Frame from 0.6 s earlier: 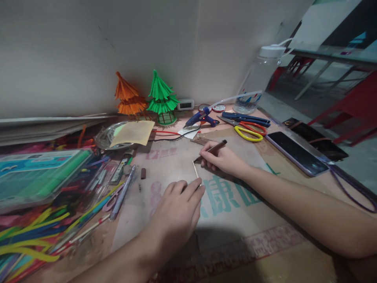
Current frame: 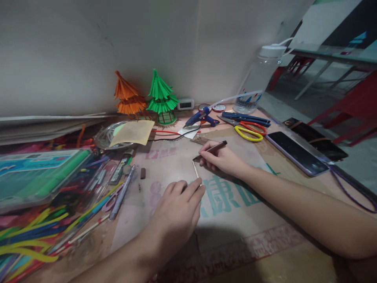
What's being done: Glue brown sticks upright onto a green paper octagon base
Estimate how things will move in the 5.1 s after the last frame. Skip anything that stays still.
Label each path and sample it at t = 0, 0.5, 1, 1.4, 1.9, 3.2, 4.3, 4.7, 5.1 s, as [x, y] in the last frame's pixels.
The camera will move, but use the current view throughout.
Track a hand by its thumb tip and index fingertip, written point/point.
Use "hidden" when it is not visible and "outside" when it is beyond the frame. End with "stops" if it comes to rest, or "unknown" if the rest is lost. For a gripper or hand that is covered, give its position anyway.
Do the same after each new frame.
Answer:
left hand: [196, 201]/[205, 190] [196, 201]/[205, 190] [195, 200]/[205, 189] [195, 201]/[205, 188] [195, 202]/[205, 189] [201, 199]/[206, 189] [206, 204]/[206, 189] [204, 204]/[207, 189] [202, 206]/[206, 190]
right hand: [199, 152]/[202, 154] [199, 153]/[202, 155] [199, 155]/[202, 156] [199, 152]/[202, 154] [199, 153]/[202, 155] [199, 152]/[203, 155] [199, 155]/[200, 156] [199, 159]/[204, 159] [199, 160]/[203, 162]

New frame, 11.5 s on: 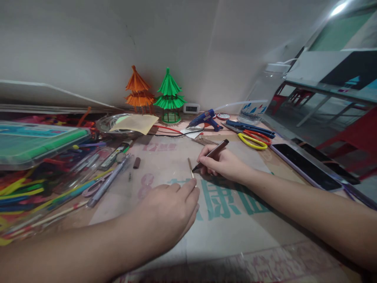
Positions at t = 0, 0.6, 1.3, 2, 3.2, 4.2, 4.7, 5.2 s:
left hand: [194, 206]/[198, 194] [195, 205]/[198, 192] [197, 207]/[200, 194] [181, 168]/[191, 162] [186, 173]/[194, 164] stops

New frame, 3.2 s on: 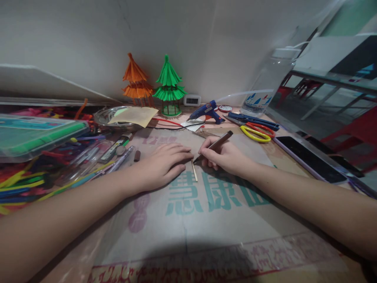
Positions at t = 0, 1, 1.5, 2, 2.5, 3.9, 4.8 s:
right hand: [198, 152]/[202, 154] [197, 154]/[201, 155] [196, 156]/[203, 157] [198, 156]/[202, 157] [197, 161]/[203, 162] stops

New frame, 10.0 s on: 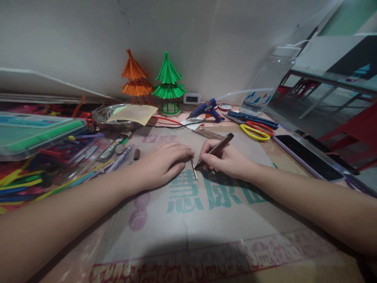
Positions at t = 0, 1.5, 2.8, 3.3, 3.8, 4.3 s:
right hand: [197, 158]/[203, 160] [197, 164]/[203, 165] [198, 165]/[203, 165] [196, 154]/[201, 156] [196, 155]/[200, 157] [199, 157]/[201, 149]

